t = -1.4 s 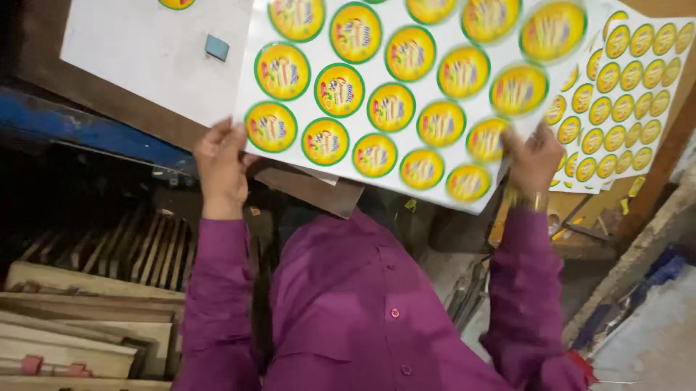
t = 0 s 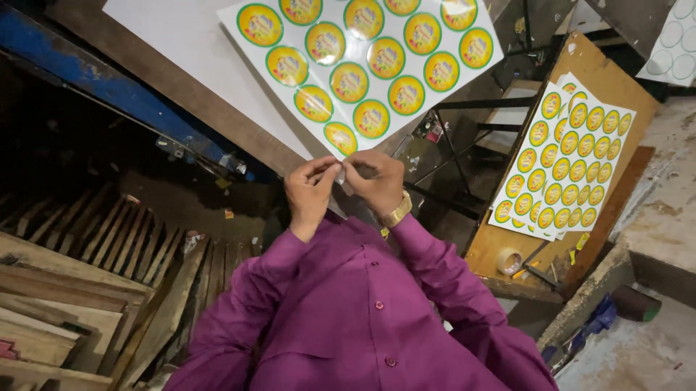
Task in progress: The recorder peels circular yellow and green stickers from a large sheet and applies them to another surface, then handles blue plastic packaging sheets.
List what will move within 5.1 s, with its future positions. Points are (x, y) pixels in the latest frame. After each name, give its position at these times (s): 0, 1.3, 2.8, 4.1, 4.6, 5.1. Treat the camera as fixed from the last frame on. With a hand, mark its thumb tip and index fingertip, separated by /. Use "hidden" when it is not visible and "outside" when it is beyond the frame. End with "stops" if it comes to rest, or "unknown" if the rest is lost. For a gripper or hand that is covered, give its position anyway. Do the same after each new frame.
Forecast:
large sheet of round yellow and green stickers: (364, 49) (338, 61) (342, 59) (353, 55) (351, 61) (352, 62)
left hand: (336, 166)/(334, 156) (338, 172)/(334, 163) (306, 190)/(309, 191) (288, 173)/(288, 175) (314, 184)/(271, 175) (316, 184)/(270, 177)
right hand: (345, 165)/(348, 162) (351, 164)/(350, 166) (328, 139)/(327, 134) (331, 173)/(315, 169) (322, 169)/(310, 157) (321, 171)/(308, 158)

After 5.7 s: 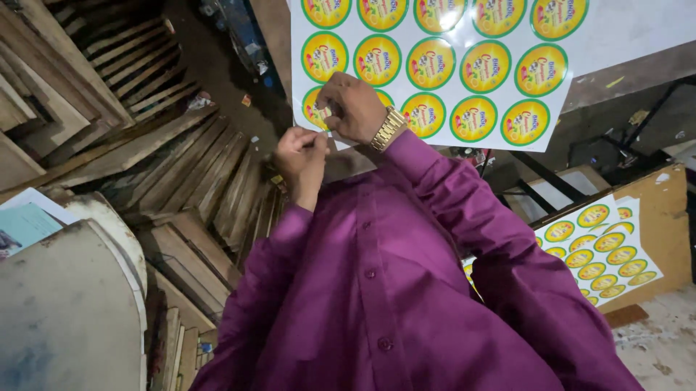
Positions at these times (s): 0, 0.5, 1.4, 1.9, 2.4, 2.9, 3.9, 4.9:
large sheet of round yellow and green stickers: (433, 43) (434, 42) (441, 32) (431, 30) (434, 31) (437, 30) (418, 22) (430, 22)
white sticker waste lattice: hidden hidden (322, 105) (328, 89) (351, 70) (353, 68) (368, 48) (369, 68)
left hand: (325, 134)/(315, 130) (331, 135)/(308, 123) (301, 108)/(326, 108) (323, 130)/(311, 108) (322, 130)/(310, 77) (328, 131)/(334, 95) (331, 117)/(343, 97) (364, 108)/(364, 66)
right hand: (331, 120)/(324, 103) (331, 121)/(326, 104) (317, 107)/(332, 98) (340, 80)/(344, 79) (383, 63)/(383, 65) (381, 58)/(387, 58) (399, 44)/(397, 53) (392, 72)/(393, 84)

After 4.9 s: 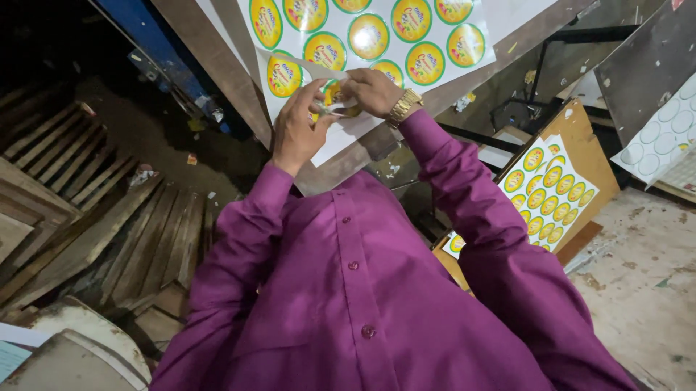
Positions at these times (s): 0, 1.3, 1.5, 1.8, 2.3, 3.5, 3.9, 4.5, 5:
large sheet of round yellow and green stickers: (368, 33) (370, 23) (375, 20) (365, 16) (391, 23) (397, 15) (392, 11) (400, 10) (408, 24)
white sticker waste lattice: (326, 85) (319, 62) (313, 69) (272, 64) (305, 55) (346, 54) (331, 55) (352, 24) (390, 35)
left hand: (335, 118)/(325, 82) (332, 124)/(318, 88) (323, 124)/(312, 89) (326, 121)/(285, 84) (313, 104)/(299, 75) (297, 61)/outside (294, 58)/(281, 9) (298, 66)/outside (308, 70)/outside
right hand: (346, 83)/(348, 93) (353, 78)/(356, 62) (312, 98)/(317, 19) (267, 57)/(261, 41) (313, 29)/(304, 24) (333, 14)/(345, 9) outside outside outside

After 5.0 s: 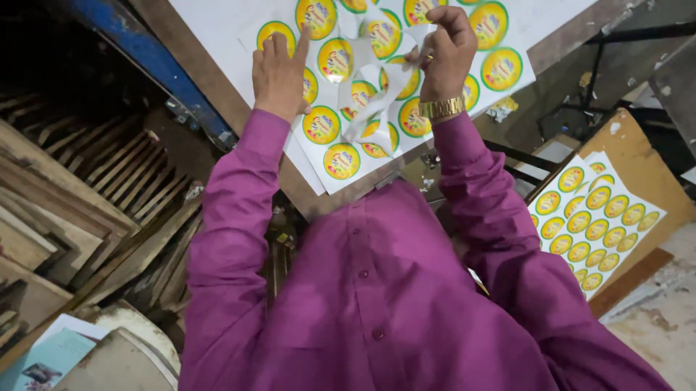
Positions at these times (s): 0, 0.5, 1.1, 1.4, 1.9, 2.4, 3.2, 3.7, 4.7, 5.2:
large sheet of round yellow and green stickers: (394, 63) (379, 67) (379, 72) (373, 75) (375, 73) (380, 91) (381, 94) (375, 98) (387, 100) (389, 98)
white sticker waste lattice: (375, 76) (387, 75) (347, 77) (376, 92) (388, 88) (375, 103) (389, 115) (379, 117) (427, 108) (419, 101)
left hand: (307, 109)/(294, 26) (306, 110)/(309, 38) (325, 81)/(340, 51) (312, 111)/(328, 59) (338, 123)/(328, 67) (355, 152)/(362, 146) (369, 145)/(362, 144) (368, 148)/(358, 135) (387, 168)/(383, 144) (393, 158)/(384, 108)
right hand: (436, 32)/(435, 16) (443, 22)/(447, 11) (339, 103)/(360, 57) (398, 82)/(406, 65) (426, 77)/(428, 59) (392, 109)/(393, 76) (414, 112)/(396, 88) (399, 134)/(392, 90) (430, 114)/(435, 65) (450, 87)/(456, 86)

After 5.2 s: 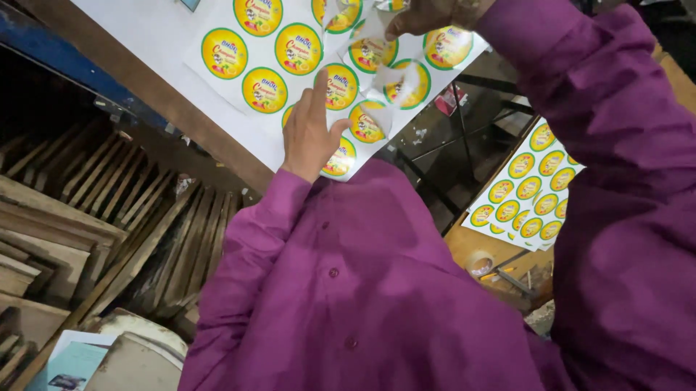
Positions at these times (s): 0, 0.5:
right hand: (403, 24)/(412, 21) outside

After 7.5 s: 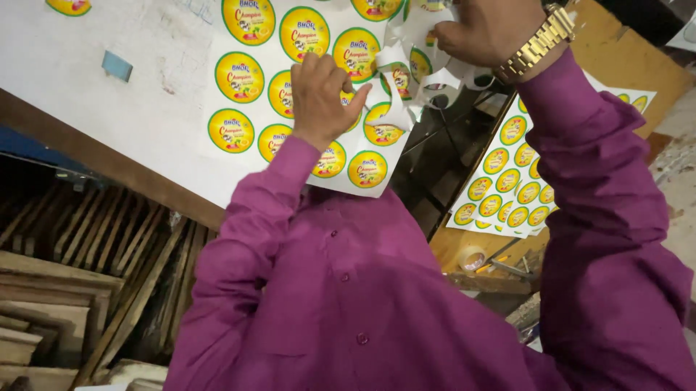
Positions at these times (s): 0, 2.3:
large sheet of round yellow and green stickers: (326, 71) (337, 49)
white sticker waste lattice: (419, 71) (668, 35)
left hand: (372, 93)/(347, 95) (341, 71)/(335, 32)
right hand: (444, 33)/(454, 7) outside

